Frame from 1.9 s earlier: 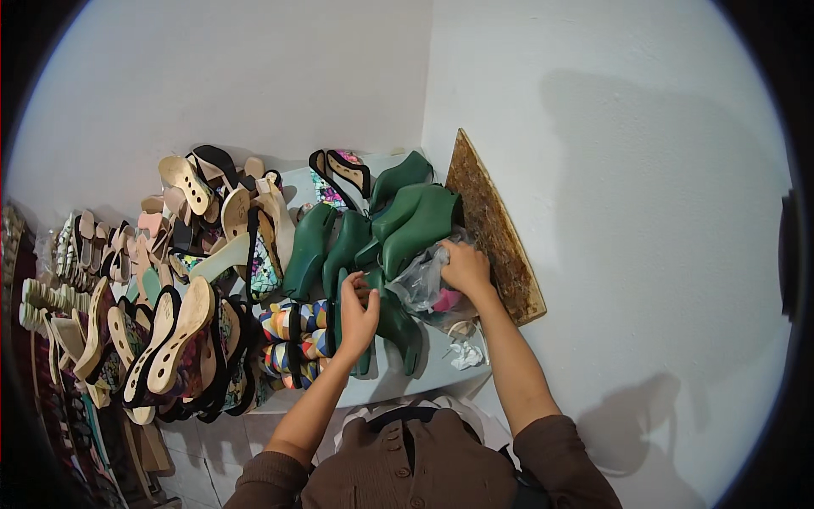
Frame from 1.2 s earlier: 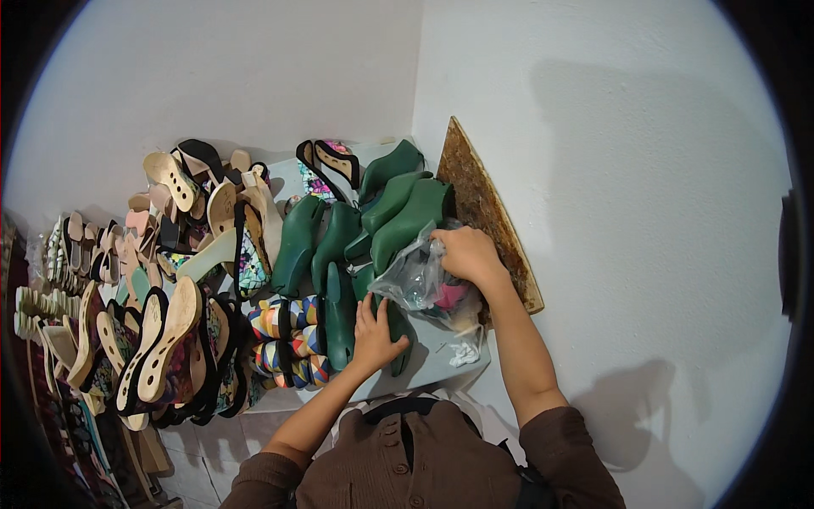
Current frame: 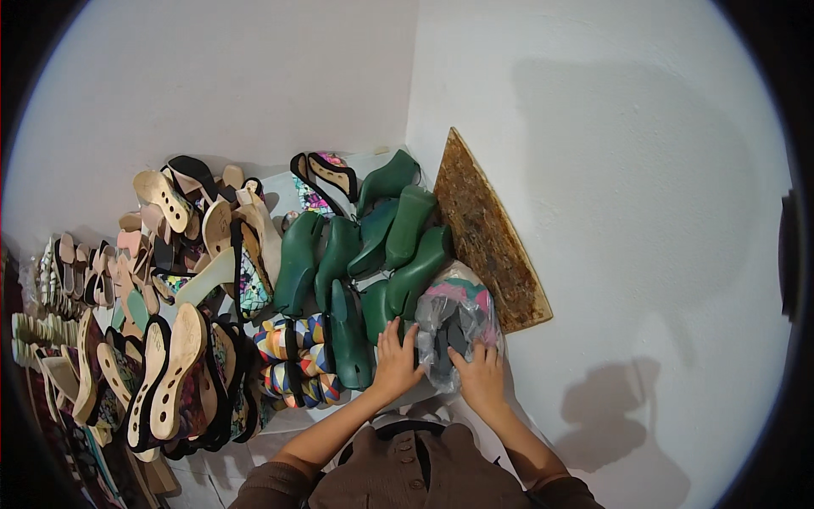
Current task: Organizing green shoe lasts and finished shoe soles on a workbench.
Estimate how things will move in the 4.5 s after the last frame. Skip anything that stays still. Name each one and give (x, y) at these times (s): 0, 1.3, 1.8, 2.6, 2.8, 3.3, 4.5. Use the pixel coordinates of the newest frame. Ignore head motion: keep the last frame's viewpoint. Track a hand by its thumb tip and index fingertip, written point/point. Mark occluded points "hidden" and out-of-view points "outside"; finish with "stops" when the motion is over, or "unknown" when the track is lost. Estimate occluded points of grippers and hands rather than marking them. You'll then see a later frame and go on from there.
clear plastic bag of scraps: (455, 324) (437, 319) stops
green shoe last: (388, 178) (389, 183) (383, 175) (394, 160) (395, 162) (389, 160) (397, 130)
green shoe last: (410, 227) (410, 227) (410, 227) (410, 227) (394, 225) (399, 195) (356, 197)
left hand: (424, 363)/(413, 326) (368, 216)/(357, 214) (351, 192)/(341, 210) (395, 215)/(382, 197) (418, 246)/(399, 219) (422, 235)/(394, 205) (327, 196)/(351, 200)
right hand: (465, 368)/(453, 352) (392, 191)/(380, 174) (395, 202)/(379, 172) (381, 183)/(413, 151) (382, 186)/(409, 154) (392, 159)/(407, 153) (357, 231)/(364, 209)

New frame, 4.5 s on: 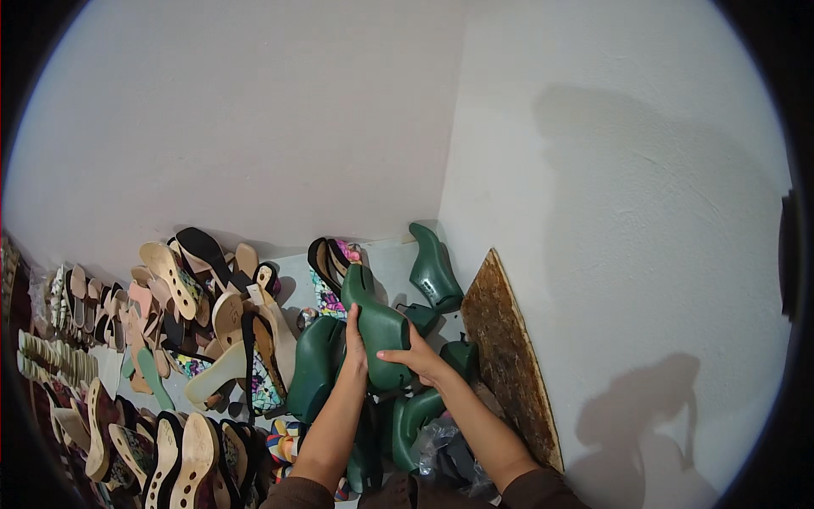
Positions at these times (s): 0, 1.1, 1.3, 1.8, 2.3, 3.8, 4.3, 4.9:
green shoe last: (379, 331) (398, 256) (400, 258) (393, 266) (380, 256) stops
dark green shoe last: (421, 319) (400, 344) (403, 348) (411, 353) (396, 330) (415, 276) (418, 264) (421, 263)
left hand: (348, 302)/(375, 304) (418, 366)/(409, 325) (416, 368)/(405, 330) (418, 372)/(407, 331) (399, 332)/(379, 297) (425, 337)/(405, 290) (429, 313)/(411, 278) (404, 336)/(395, 299)
right hand: (379, 352)/(389, 317) (388, 293)/(395, 259) (387, 297)/(394, 259) (381, 292)/(390, 266) (401, 287)/(402, 282) (424, 263)/(429, 262) (425, 255)/(439, 250) (408, 290)/(421, 261)

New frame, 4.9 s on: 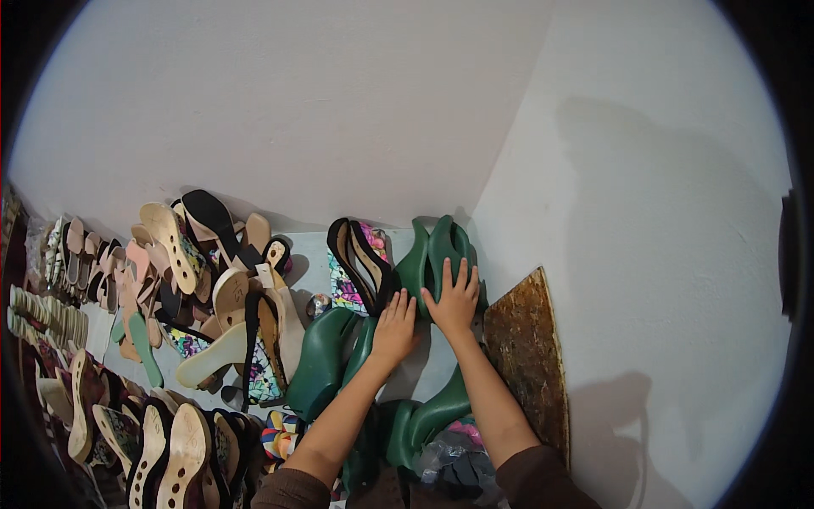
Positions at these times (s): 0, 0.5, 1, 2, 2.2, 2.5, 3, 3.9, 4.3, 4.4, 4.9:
dark green shoe last: (446, 261) (451, 260) (451, 248) (445, 251) (443, 252) (443, 257) (426, 231) stops
green shoe last: (361, 350) (361, 350) (361, 350) (361, 350) (361, 350) (361, 350) (363, 357) (419, 370) (415, 362) (423, 341) (428, 268)
left hand: (417, 335)/(414, 295) (413, 319)/(423, 286) (435, 320)/(420, 281) (436, 321)/(422, 283) unknown
right hand: (428, 288)/(448, 259) (435, 280)/(456, 249) (442, 266)/(460, 233) (436, 268)/(450, 238) (434, 267)/(449, 240) (453, 260)/(463, 243) (424, 299)/(424, 280) (435, 305)/(414, 324) (412, 338)/(404, 323) (410, 327)/(418, 293) (399, 269)/(430, 234)

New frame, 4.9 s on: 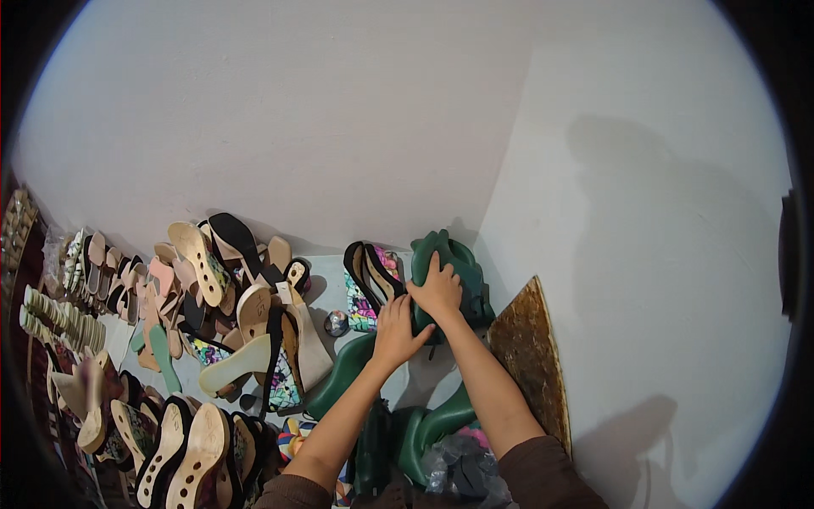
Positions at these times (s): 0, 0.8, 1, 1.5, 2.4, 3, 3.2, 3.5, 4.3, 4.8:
green shoe last: (434, 280) (453, 266) (454, 265) (444, 260) (456, 270) (460, 267) (461, 267) (464, 263) (480, 263) (481, 268)
left hand: (429, 328)/(406, 296) (462, 309)/(444, 282) (463, 306)/(443, 280) (457, 288)/(423, 260) (459, 310)/(430, 286) (462, 300)/(440, 270) (461, 305)/(439, 274) (459, 306)/(445, 273) (439, 317)/(433, 285) (372, 375)/(354, 332)
right hand: (409, 286)/(437, 253) (444, 265)/(462, 236) (449, 255)/(464, 234) (446, 251)/(456, 245) (445, 274)/(476, 243) (456, 271)/(474, 243) (458, 278)/(474, 250) (459, 275)/(477, 253) (462, 282)/(470, 264) (387, 351)/(386, 341)

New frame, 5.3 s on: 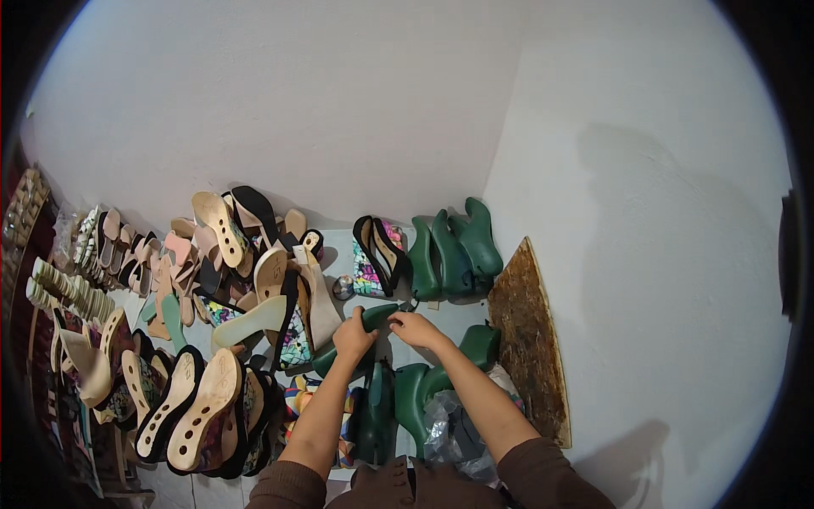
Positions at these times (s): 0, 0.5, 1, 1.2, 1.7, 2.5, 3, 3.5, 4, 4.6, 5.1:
green shoe last: (356, 331) (349, 292) (435, 238) (457, 226) (438, 232) (439, 235) (440, 245) stops
dark green shoe last: (376, 412) (376, 412) (376, 412) (376, 412) (376, 412) (376, 412) (376, 412) (376, 413) (388, 398) (384, 323) (467, 241)
left hand: (376, 334)/(360, 311) (345, 279)/(331, 268) (421, 259)/(416, 254) (446, 258)/(432, 249) (434, 267)/(410, 257) (436, 273)/(415, 256) (395, 337)/(381, 322) (392, 397)/(368, 364) (397, 388)/(377, 359) (394, 319)/(370, 301) (430, 266)/(426, 257)
right hand: (391, 326)/(390, 318) (382, 338)/(379, 296) (429, 283)/(457, 246) (448, 269)/(471, 235) (438, 267)/(450, 244) (439, 278)/(447, 250) (405, 327)/(406, 293) (392, 361)/(385, 349) (402, 342)/(396, 332) (382, 366)/(410, 310) (459, 246)/(478, 228)

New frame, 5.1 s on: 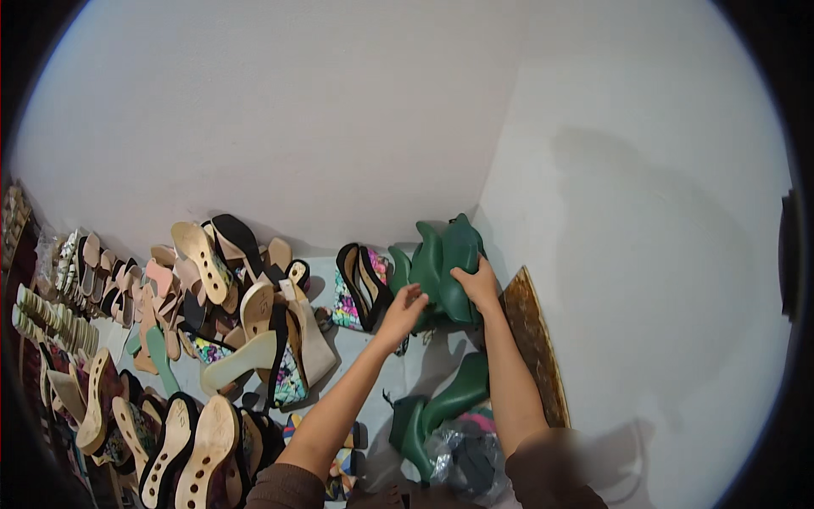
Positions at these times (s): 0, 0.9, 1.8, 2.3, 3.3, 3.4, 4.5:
green shoe last: (427, 263) (427, 263) (415, 273) (409, 270) stops
dark green shoe last: (460, 268) (451, 261) (439, 266) stops
green shoe last: (410, 434) (410, 434) (410, 434) (410, 434) (410, 434) (410, 434) (397, 413)
left hand: (423, 296)/(417, 286) (377, 341)/(373, 328) (413, 330)/(426, 292) (418, 326)/(423, 288) (384, 352)/(376, 332) (382, 364)/(376, 345) (393, 407)/(370, 387)
right hand: (451, 272)/(469, 252) (446, 257)/(457, 237) (431, 267)/(441, 243) (433, 269)/(436, 255) (400, 313)/(396, 297) (396, 336)/(392, 321) (385, 385)/(391, 365)

